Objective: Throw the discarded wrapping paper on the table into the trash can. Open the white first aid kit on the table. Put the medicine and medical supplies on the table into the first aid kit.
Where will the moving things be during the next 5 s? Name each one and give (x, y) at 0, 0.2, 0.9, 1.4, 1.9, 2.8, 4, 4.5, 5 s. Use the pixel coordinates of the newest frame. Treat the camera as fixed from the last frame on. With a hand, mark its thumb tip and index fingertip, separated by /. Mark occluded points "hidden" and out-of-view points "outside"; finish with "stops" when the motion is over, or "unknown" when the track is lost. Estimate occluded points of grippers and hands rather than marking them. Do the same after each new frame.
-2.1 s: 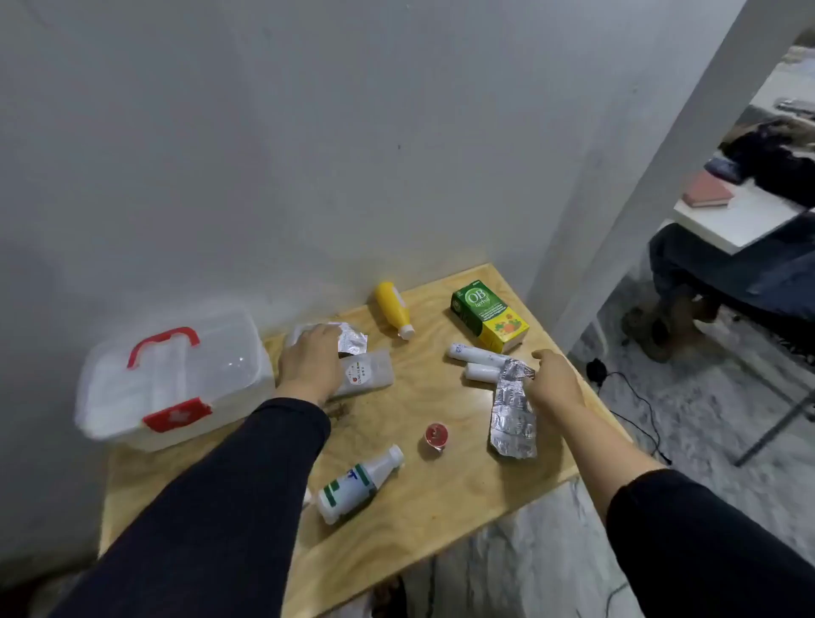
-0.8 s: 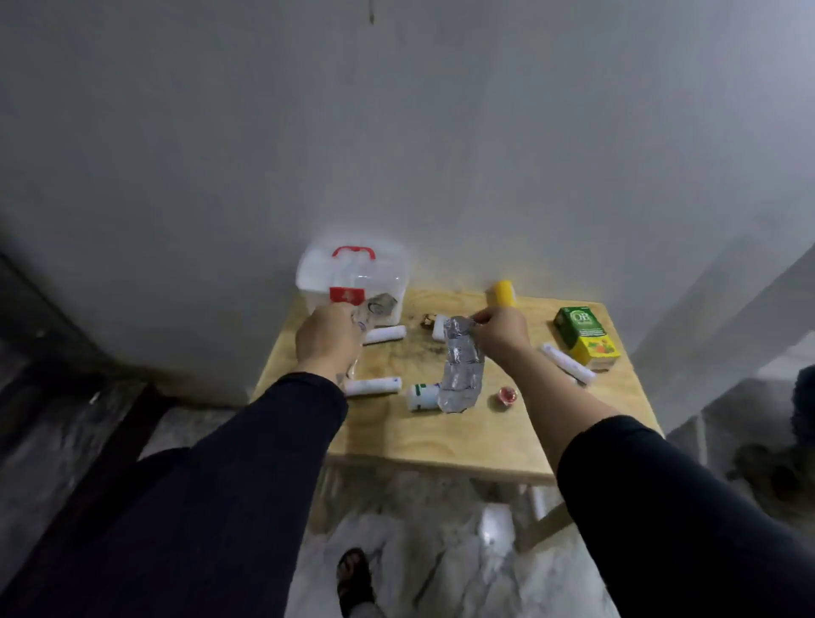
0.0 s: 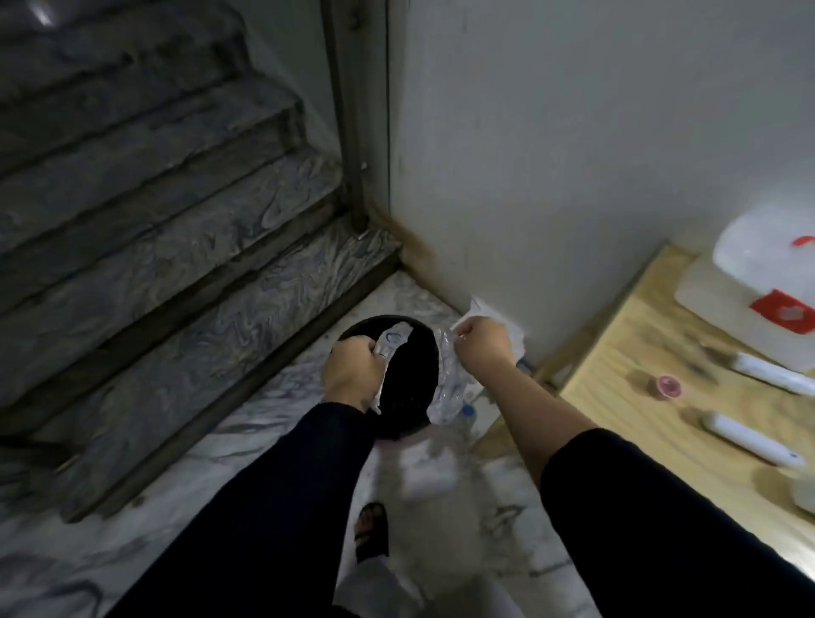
crumpled silver foil wrapper: (388, 344) (375, 339) (384, 362) hidden hidden hidden hidden hidden hidden
long silver foil wrapper: (447, 376) (413, 367) hidden hidden hidden hidden hidden hidden hidden
white first aid kit with red latch: (764, 283) (764, 283) (764, 283) (764, 283) (794, 285) (768, 296) (784, 277) (802, 281) (794, 272)
left hand: (370, 355)/(365, 366) (356, 350)/(354, 355) (377, 349)/(376, 340) (464, 272)/(467, 256) (730, 272)/(756, 242) (756, 272)/outside outside outside outside
right hand: (470, 339)/(460, 340) (431, 336)/(426, 341) (411, 343)/(406, 336) (505, 282)/(505, 270) outside (781, 327)/outside outside outside outside

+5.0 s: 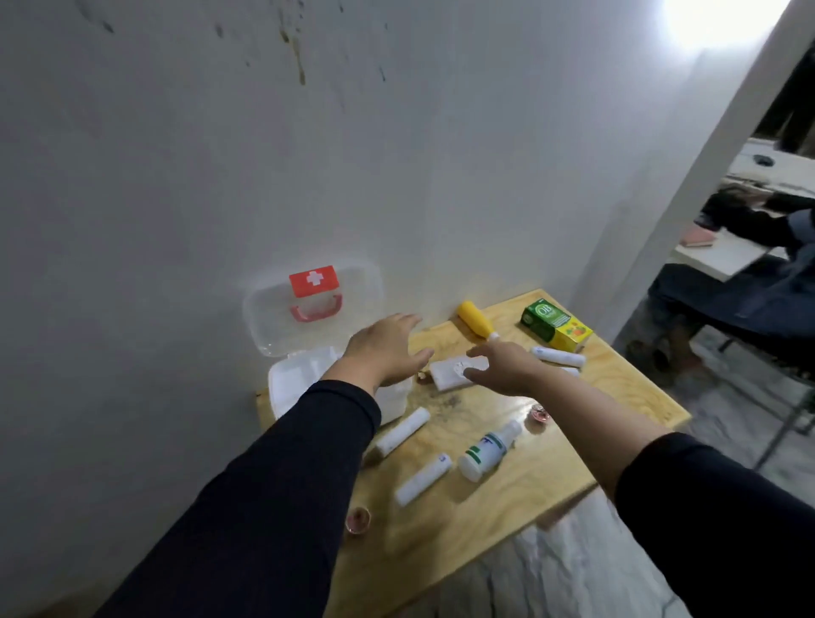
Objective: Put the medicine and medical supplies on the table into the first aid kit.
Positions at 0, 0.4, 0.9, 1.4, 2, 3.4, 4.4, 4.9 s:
green and yellow medicine box: (556, 325) (556, 325) (558, 316) (532, 280) (399, 325) (359, 390) stops
flat translucent bottle: (456, 372) (456, 372) (456, 372) (456, 372) (456, 372) (456, 372) (397, 334) (353, 368)
left hand: (433, 347)/(419, 313) (513, 361)/(495, 345) (544, 339)/(523, 330) (514, 302)/(498, 293) (367, 368)/(333, 350) (345, 398)/(305, 375) stops
right hand: (464, 369)/(470, 351) (565, 363)/(566, 350) (565, 336)/(576, 328) (551, 295)/(548, 273) (414, 326)/(400, 289) (432, 348)/(423, 332) (412, 340)/(401, 307) (363, 372)/(358, 350)

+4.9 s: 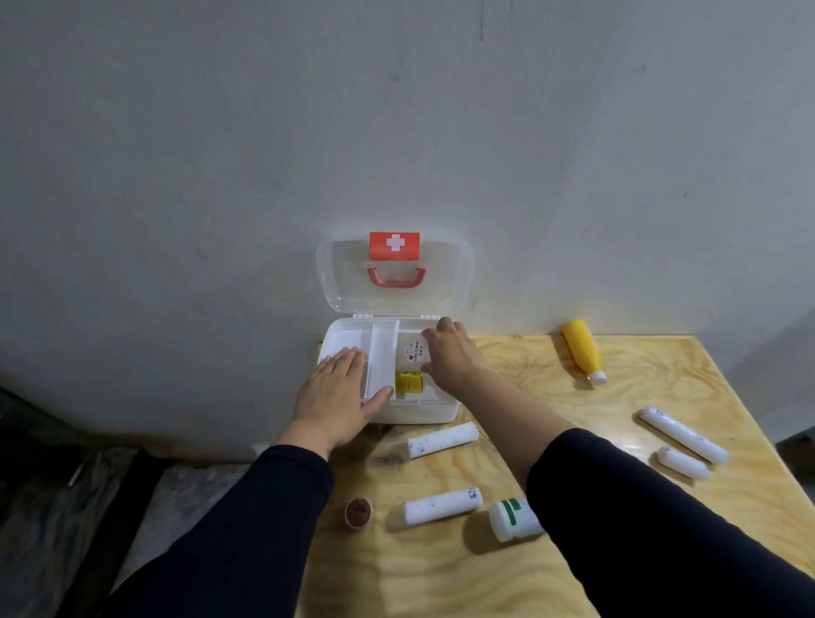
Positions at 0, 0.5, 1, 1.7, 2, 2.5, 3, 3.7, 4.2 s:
white bottle with green label: (514, 519) (514, 519) (514, 519) (517, 499) (526, 484) (507, 351) (444, 346) (450, 351) (446, 336)
left hand: (390, 381)/(363, 342) (390, 382)/(363, 342) (393, 377)/(371, 349) (486, 520)/(483, 502) (474, 494)/(471, 471) (422, 397)/(412, 361) (415, 388)/(388, 348) (467, 323)/(462, 315) (580, 365)/(572, 371)
right hand: (422, 361)/(427, 335) (402, 357)/(404, 330) (491, 383)/(487, 355) (588, 530)/(555, 495) (582, 505)/(566, 476) (522, 331)/(519, 307) (449, 324)/(444, 301) (511, 344)/(513, 331) (600, 373)/(614, 358)

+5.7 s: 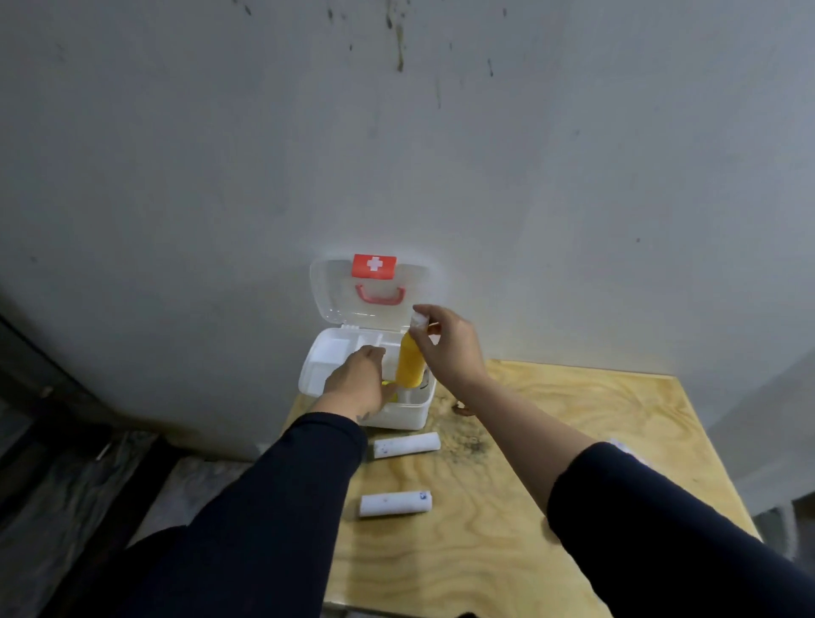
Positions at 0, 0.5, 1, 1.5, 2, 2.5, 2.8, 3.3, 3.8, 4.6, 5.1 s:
yellow bottle with white cap: (411, 353) (413, 384) (413, 383) (416, 377) stops
white bandage roll: (406, 445) (406, 445) (406, 445) (406, 445) (398, 469) (386, 389) (379, 326) (384, 369) (384, 376) stops
white bandage roll with blue mark: (395, 503) (395, 503) (395, 503) (395, 503) (392, 491) (379, 409) (368, 341) (377, 374) (380, 389) stops
left hand: (399, 380)/(383, 346) (389, 384)/(375, 348) (380, 391)/(372, 362) (349, 456)/(347, 422) (354, 490)/(349, 454) (350, 457)/(350, 421) (343, 405)/(341, 368) (347, 390)/(346, 362) (362, 359)/(368, 335) (569, 447)/(568, 431) (588, 460)/(579, 445)
right hand: (415, 326)/(417, 307) (414, 370)/(411, 353) (399, 380)/(399, 361) (363, 507)/(373, 447) (390, 503)/(377, 470) (368, 417)/(379, 367) (364, 344)/(379, 301) (373, 377)/(383, 356) (380, 363)/(384, 338) (631, 486)/(641, 461) (624, 476)/(627, 477)

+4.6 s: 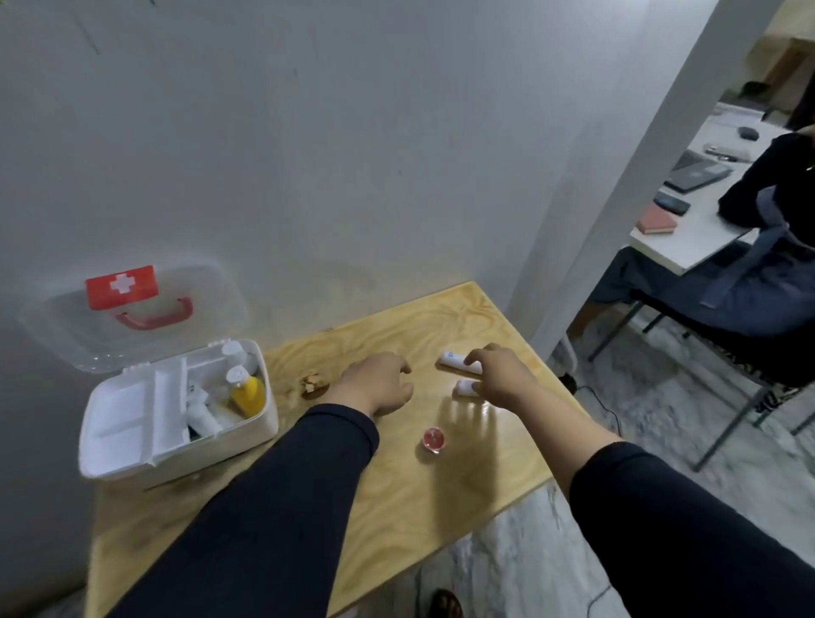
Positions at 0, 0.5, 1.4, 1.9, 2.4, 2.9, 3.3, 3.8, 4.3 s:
long white bandage roll: (461, 363) (459, 362) (256, 322) (95, 397) (156, 386) (161, 415) stops
short white bandage roll: (467, 389) (470, 381) (272, 344) (115, 425) (119, 445) stops
small red cup: (433, 440) (433, 440) (433, 440) hidden hidden hidden hidden (427, 442) (362, 459)
left hand: (411, 380)/(408, 365) (431, 382)/(422, 372) (225, 376)/(215, 348) (136, 451)/(90, 415) (140, 452)/(82, 406) (126, 399)/(108, 367) (289, 384)/(292, 367) (378, 458)/(372, 439) (318, 488)/(312, 468)
right hand: (467, 385)/(467, 360) (460, 379)/(463, 378) (254, 345)/(264, 337) (94, 435)/(107, 414) (153, 411)/(149, 395) (177, 377)/(178, 371) (333, 367)/(329, 362) (422, 439)/(418, 424) (365, 454)/(352, 448)

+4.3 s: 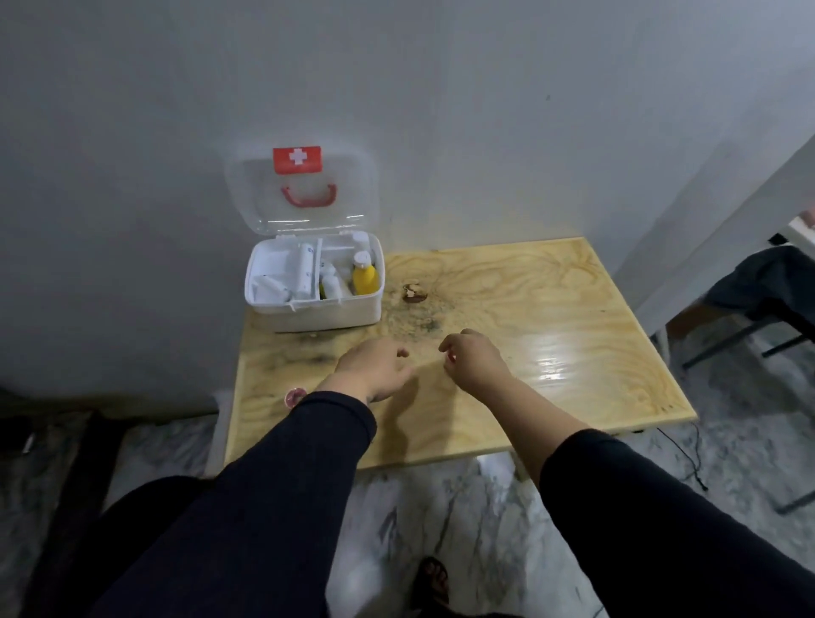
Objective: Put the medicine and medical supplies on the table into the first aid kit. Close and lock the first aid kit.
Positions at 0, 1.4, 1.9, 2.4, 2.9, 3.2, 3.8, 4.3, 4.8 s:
white first aid kit with red latch: (312, 255) (312, 255) (312, 255) (312, 255) (303, 246) (306, 243) (308, 273) (310, 275) (317, 262)
small red cup: (451, 356) (258, 247) (260, 231) (276, 256) (267, 256) (267, 256) hidden hidden hidden
small red cup: (295, 398) (266, 255) (257, 247) stops
left hand: (413, 362)/(408, 350) (265, 301)/(245, 266) (280, 297)/(254, 260) (279, 295)/(252, 261) (250, 212)/(215, 173) (258, 165)/(240, 139) (273, 248)/(265, 221) (302, 280)/(288, 238) (311, 281)/(292, 227)
right hand: (454, 353)/(441, 347) (262, 242)/(259, 241) (263, 242)/(257, 225) (278, 262)/(277, 257) (304, 205)/(292, 183) (310, 176)/(306, 141) (337, 291)/(318, 250) (305, 303)/(322, 264) (325, 286)/(330, 238)

